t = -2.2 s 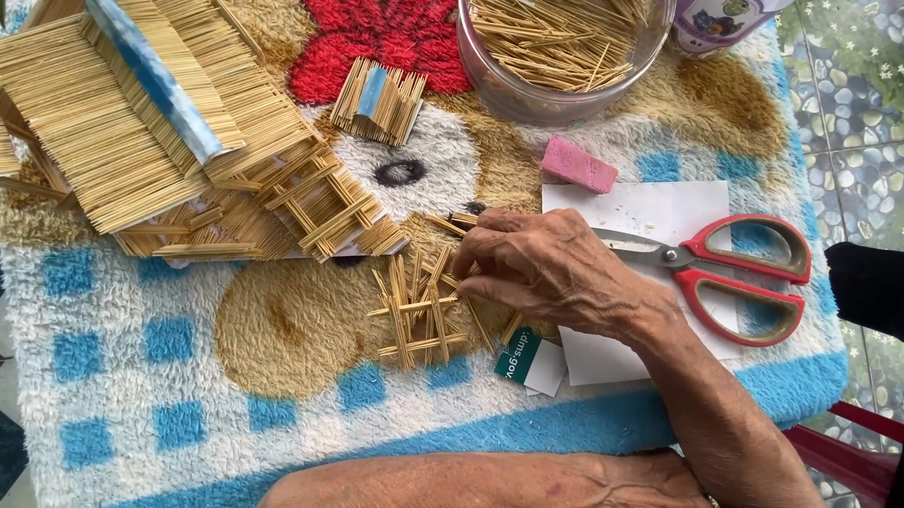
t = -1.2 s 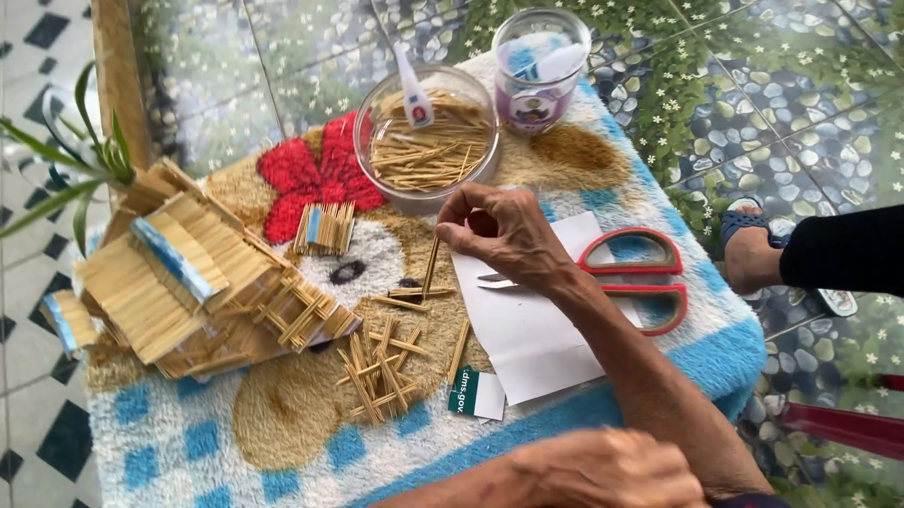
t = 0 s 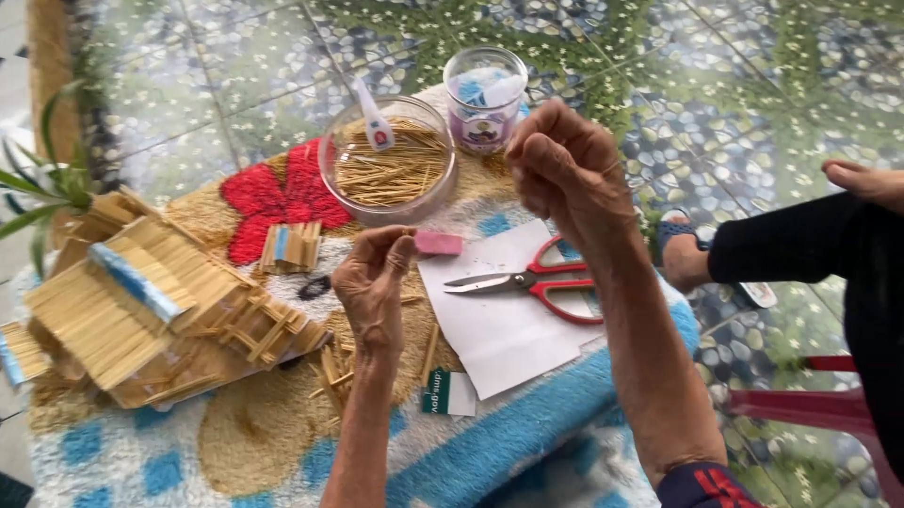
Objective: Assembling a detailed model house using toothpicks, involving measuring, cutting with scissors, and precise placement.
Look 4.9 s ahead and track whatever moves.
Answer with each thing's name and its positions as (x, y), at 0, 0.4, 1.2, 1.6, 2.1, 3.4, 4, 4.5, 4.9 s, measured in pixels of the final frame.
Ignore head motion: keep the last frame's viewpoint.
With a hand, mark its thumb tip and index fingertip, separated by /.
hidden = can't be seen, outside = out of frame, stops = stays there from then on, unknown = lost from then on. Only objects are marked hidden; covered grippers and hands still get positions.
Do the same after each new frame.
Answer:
small bundle of toothpicks: (425, 235) (435, 243) (429, 236) (430, 235) hidden hidden (445, 240) (481, 252) (506, 258)
red-handled scissors: (535, 281) (539, 283) (560, 251) (500, 251) (493, 255) (498, 262) (516, 250) (519, 235) (526, 229)
left hand: (410, 234)/(405, 227) (440, 243)/(435, 238) (431, 238)/(434, 234) (430, 234)/(435, 230) (437, 239)/(438, 243) (450, 244)/(455, 248) (444, 235)/(454, 231) (461, 247)/(460, 242) (500, 277)/(500, 257)
right hand: (530, 139)/(514, 145) (567, 298)/(565, 265) (544, 296)/(551, 242) (489, 299)/(500, 230) (487, 292)/(495, 238) (493, 287)/(504, 248) (508, 269)/(523, 246) (495, 266)/(511, 236) (509, 261)/(524, 231)

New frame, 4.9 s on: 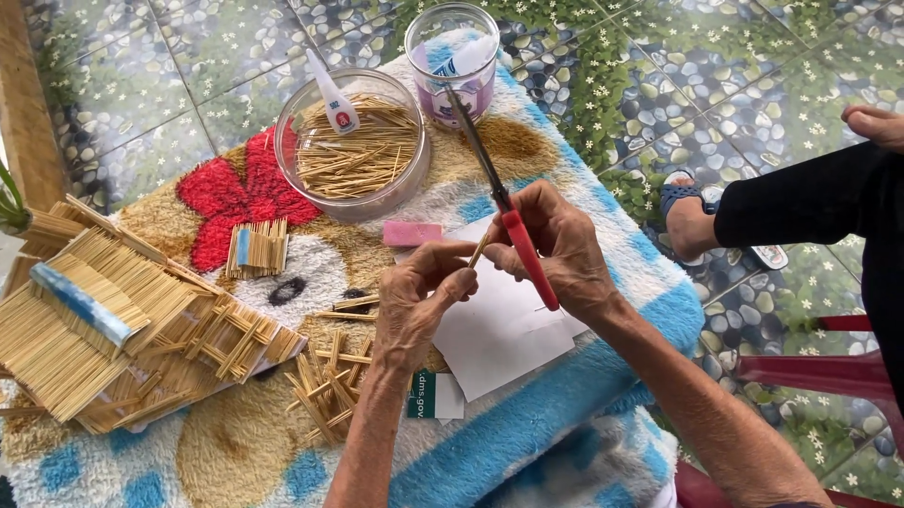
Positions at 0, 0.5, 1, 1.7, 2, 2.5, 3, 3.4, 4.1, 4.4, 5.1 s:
small bundle of toothpicks: (479, 251) (472, 260) (425, 233) hidden hidden hidden hidden hidden hidden hidden (444, 249)
red-handled scissors: (507, 212) (488, 234) (500, 226) (492, 241) (486, 245) (488, 250) (486, 248) (486, 251) (494, 255) (494, 255) (499, 249)
left hand: (474, 272)/(473, 249) (479, 271)/(473, 263) (424, 235)/(429, 227) (434, 240)/(433, 234) (431, 238)/(433, 233) (429, 240)/(429, 238) (436, 245)/(436, 240) (437, 245)/(440, 244) (444, 253)/(446, 248) stops
right hand: (482, 255)/(498, 218) (474, 271)/(492, 235) (488, 260)/(504, 207) (481, 277)/(493, 225) (475, 286)/(488, 229) (479, 282)/(488, 240) (475, 280)/(485, 232) (476, 278)/(491, 235) (482, 280)/(494, 245) (484, 278)/(498, 247) (488, 279)/(505, 250)

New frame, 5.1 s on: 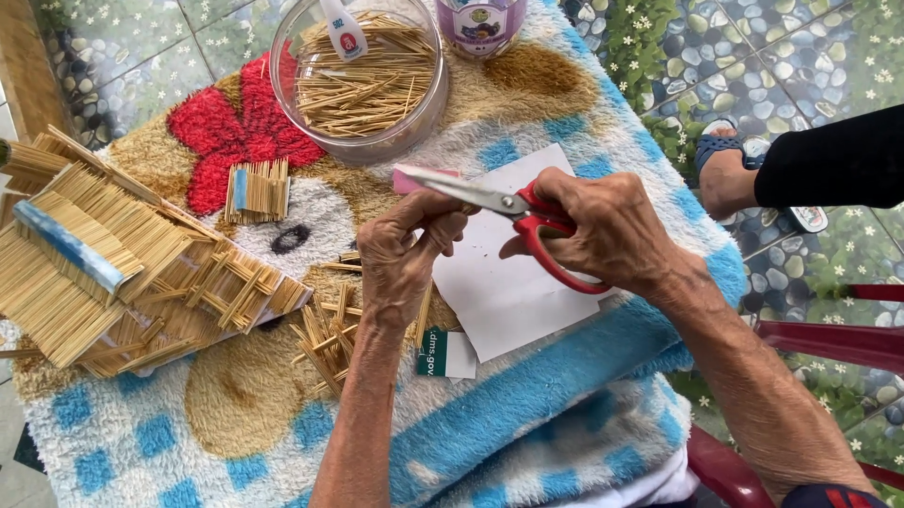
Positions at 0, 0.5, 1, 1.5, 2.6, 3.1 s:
small bundle of toothpicks: (463, 210) (436, 221) (443, 217) (310, 214) (401, 221) (461, 251)
red-handled scissors: (523, 210) (559, 214) (554, 220) stops
left hand: (462, 212)/(466, 204) (430, 212)/(426, 196) (443, 220)/(429, 207) (490, 259)/(491, 236) (400, 223)/(418, 238) (458, 260)/(465, 274)
right hand: (511, 246)/(533, 213) (578, 227)/(568, 196) (469, 223)/(474, 215) (344, 228)/(325, 206) (434, 280)/(392, 170) (491, 288)/(454, 204)

